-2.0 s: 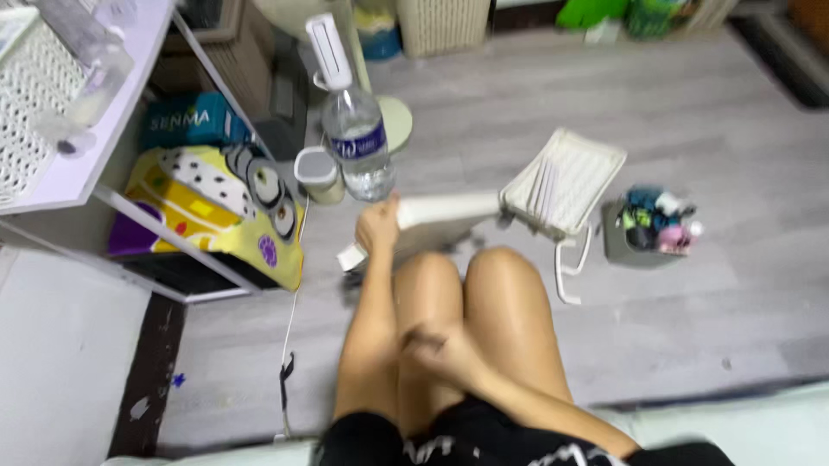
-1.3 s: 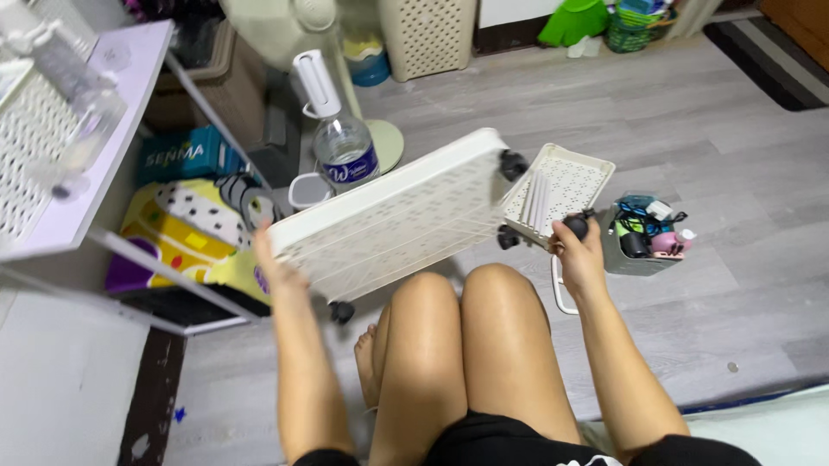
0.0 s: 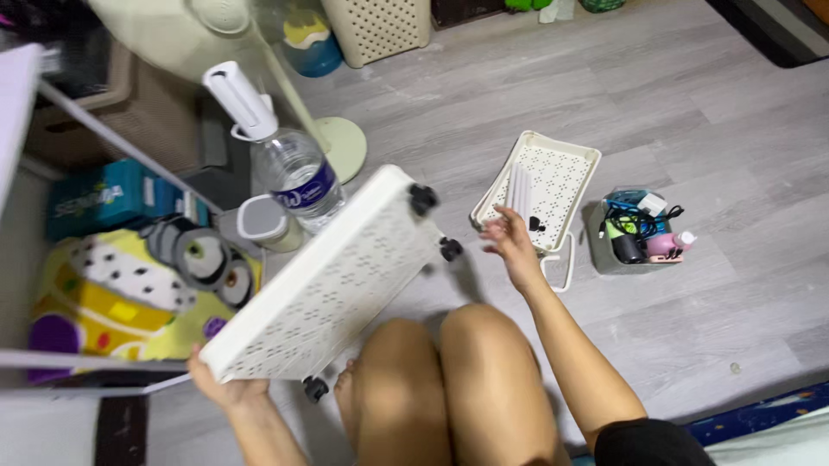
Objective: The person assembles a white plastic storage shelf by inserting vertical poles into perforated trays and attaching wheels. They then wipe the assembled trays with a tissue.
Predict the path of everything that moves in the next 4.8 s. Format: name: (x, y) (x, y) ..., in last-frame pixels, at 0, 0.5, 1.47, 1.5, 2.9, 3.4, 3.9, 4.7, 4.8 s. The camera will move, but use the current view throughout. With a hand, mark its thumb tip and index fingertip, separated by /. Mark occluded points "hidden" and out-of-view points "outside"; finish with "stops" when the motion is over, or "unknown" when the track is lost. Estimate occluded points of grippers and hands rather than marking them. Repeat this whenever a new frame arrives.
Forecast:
white perforated base tray: (330, 285) (341, 358) (354, 294) (352, 291) (354, 285) (402, 319) (490, 376) (497, 319) (468, 327)
black caster wheel: (422, 199) (457, 304) (502, 273) (511, 264) (533, 207) stops
black caster wheel: (449, 249) (435, 247) (405, 245) (403, 237) (415, 274) (398, 417) (336, 397) (355, 298) (381, 238)
black caster wheel: (315, 387) (311, 412) hidden hidden hidden (499, 287) (573, 262) (533, 220) (492, 226)
left hand: (193, 352)/(219, 326) (236, 376)/(223, 364) (290, 259)/(297, 267) (284, 261)/(293, 269) (270, 335)/(293, 318) (357, 354)/(352, 326) (334, 335)/(374, 328) (346, 321)/(374, 311) (344, 331)/(371, 316)
right hand: (492, 233)/(499, 212) (422, 317)/(454, 299) (508, 260)/(505, 261) (516, 254)/(512, 256) (427, 298)/(439, 260) (381, 371)/(407, 363) (321, 383)/(340, 364) (348, 310)/(350, 296) (373, 225)/(380, 224)

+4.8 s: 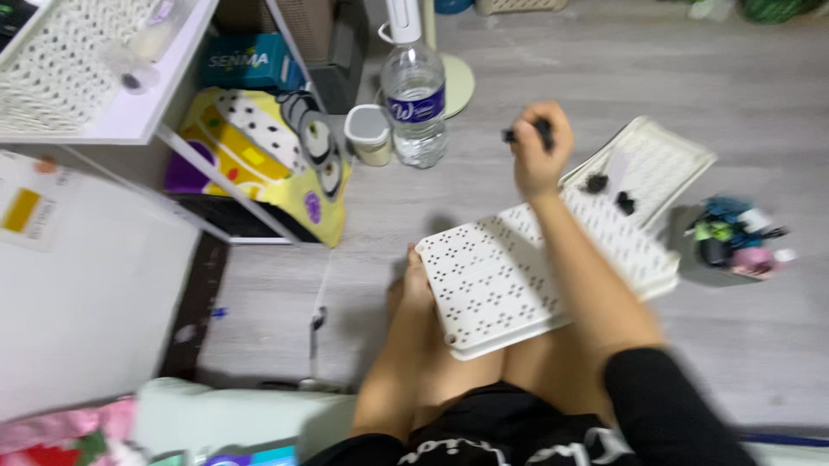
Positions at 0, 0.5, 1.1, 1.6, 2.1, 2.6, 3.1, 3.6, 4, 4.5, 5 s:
white perforated base tray: (538, 272) (502, 276) (495, 283) (495, 308) (492, 309) (487, 308) (496, 307) (479, 307) (475, 295) (470, 284) (477, 293)
black caster wheel: (538, 132) (689, 195) (627, 211) stops
black caster wheel: (596, 184) (570, 158) (554, 174) (607, 205) (609, 243) (613, 240) (619, 235) (670, 182) (624, 242) (618, 201) (630, 180)
left hand: (422, 242)/(449, 236) (397, 260)/(427, 262) (387, 253)/(412, 262) (388, 240)/(397, 254) (568, 288)/(553, 228) (596, 286)/(568, 240) (596, 279)/(571, 238) (580, 283)/(551, 245) (580, 274)/(553, 240) (578, 266)/(547, 237) (547, 234)/(504, 222)
right hand: (521, 127)/(525, 129) (701, 181)/(682, 189) (632, 204)/(627, 209) (571, 224)/(584, 202) (577, 246)/(611, 224) (589, 237)/(609, 235) (597, 239)/(613, 230) (644, 188)/(647, 183) (628, 225)/(621, 234) (646, 200)/(626, 214) (663, 220)/(608, 217)

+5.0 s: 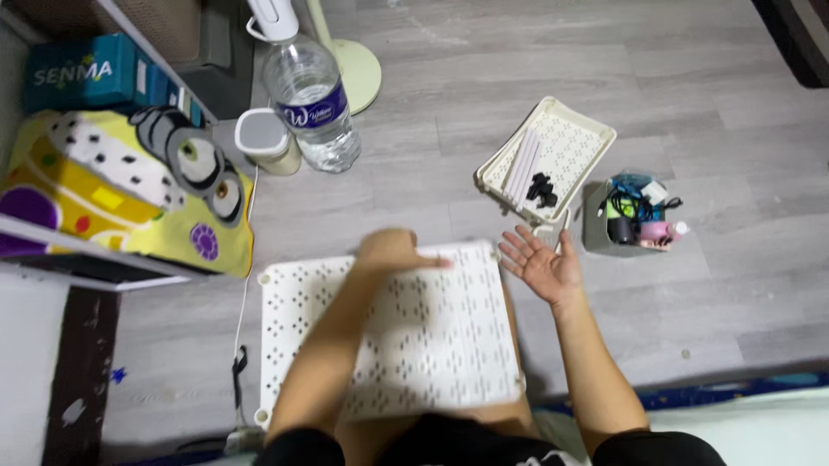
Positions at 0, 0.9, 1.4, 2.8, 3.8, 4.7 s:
white perforated base tray: (391, 334) (400, 211) (524, 156) (527, 161) (471, 146) (490, 157)
nested white perforated trays: (551, 158) (551, 158) (551, 158) (551, 158) (526, 163) (551, 116)
white plastic handle: (566, 220) (566, 220) (566, 220) (566, 220) (566, 220) (539, 233)
left hand: (451, 267)/(409, 253) (427, 239)/(436, 228) (563, 186)/(564, 186) (496, 213)/(472, 221) (420, 173)/(421, 179) (445, 189)/(446, 198)
right hand: (566, 227)/(517, 227) (553, 268)/(529, 255) (588, 290)/(568, 279) (548, 216)/(565, 213) (528, 207)/(536, 213) (506, 259)/(525, 260)

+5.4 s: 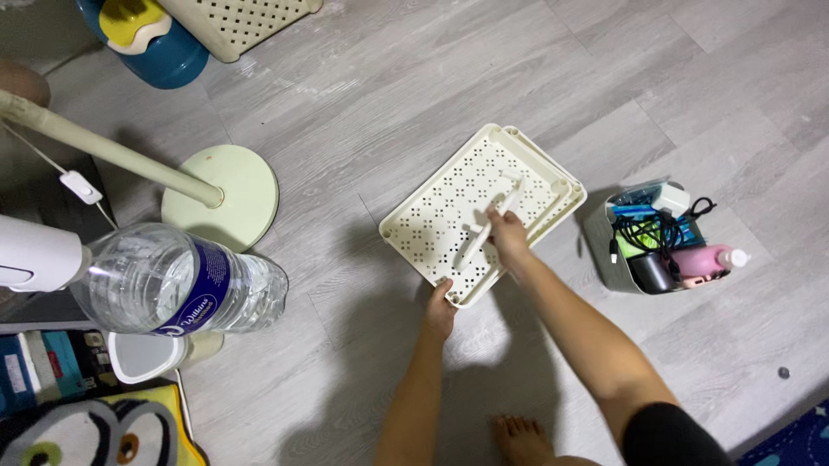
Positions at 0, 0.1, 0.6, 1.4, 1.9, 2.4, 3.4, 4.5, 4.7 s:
white perforated base tray: (473, 214) (471, 216) (459, 220) (428, 258) (462, 256) (480, 432) outside (468, 310) (440, 274)
nested white perforated trays: (560, 192) (560, 192) (513, 247) (463, 336) outside outside outside outside (470, 380)
white plastic handle: (477, 243) (473, 244) (504, 220) (477, 265) (537, 288) outside outside (527, 330) (478, 290)
white plastic handle: (508, 201) (512, 199) (478, 197) (463, 244) outside hidden hidden outside (491, 314)
left hand: (448, 281)/(453, 273) (447, 282)/(452, 273) (421, 287)/(428, 283) (322, 295)/(356, 291) (182, 366)/(302, 310) outside outside (280, 391)/(343, 346) (316, 292)/(356, 279)
right hand: (493, 209)/(490, 216) (484, 209)/(488, 218) (561, 234)/(584, 220) (541, 249)/(536, 251) (727, 244)/(665, 239) outside/(749, 382) outside (670, 341)/(632, 289) (573, 317)/(560, 279)

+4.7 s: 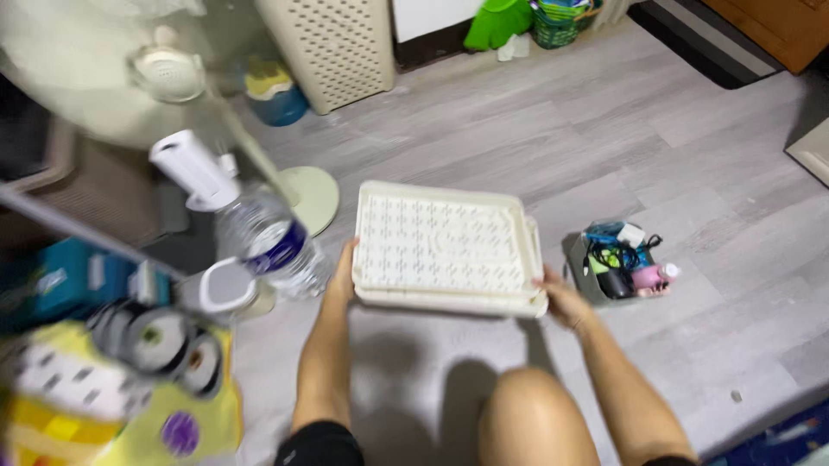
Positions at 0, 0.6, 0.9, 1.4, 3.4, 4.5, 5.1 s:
nested white perforated trays: (453, 304) (463, 242) (459, 236) outside stops
white plastic handle: (469, 259) (481, 249) (479, 243) (464, 252) hidden hidden outside
white plastic handle: (466, 220) (474, 223) (469, 218) (468, 205) hidden hidden outside
left hand: (357, 239)/(383, 244) (401, 271)/(415, 276) (404, 273)/(417, 278) (356, 321)/(359, 327) outside outside outside
right hand: (534, 281)/(531, 263) (534, 263)/(534, 248) (525, 245)/(530, 232) (468, 237)/(450, 215) unknown

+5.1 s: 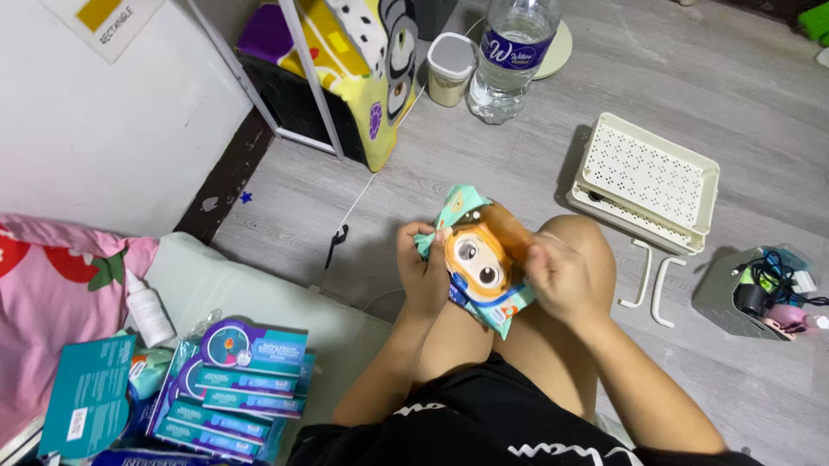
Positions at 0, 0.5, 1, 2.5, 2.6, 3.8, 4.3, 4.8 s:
wet wipes pack with orange lid: (479, 263) (475, 260) (477, 265) (484, 267) (482, 269) (73, 403) (149, 363) (223, 269)
white wet wipe tissue: hidden hidden hidden hidden (489, 274) (504, 246) (485, 258) (516, 252)
left hand: (439, 234)/(432, 232) (441, 237)/(432, 234) (442, 243)/(435, 241) (457, 255)/(445, 247) (456, 256)/(445, 246) (29, 426)/outside (456, 215)/(464, 207) (307, 261)/(271, 240)
right hand: (524, 251)/(524, 240) (491, 264)/(472, 237) (500, 285)/(502, 275) (485, 275)/(491, 265) (484, 278)/(494, 268) (518, 188)/(516, 183) (485, 203)/(484, 198) (538, 204)/(537, 205)

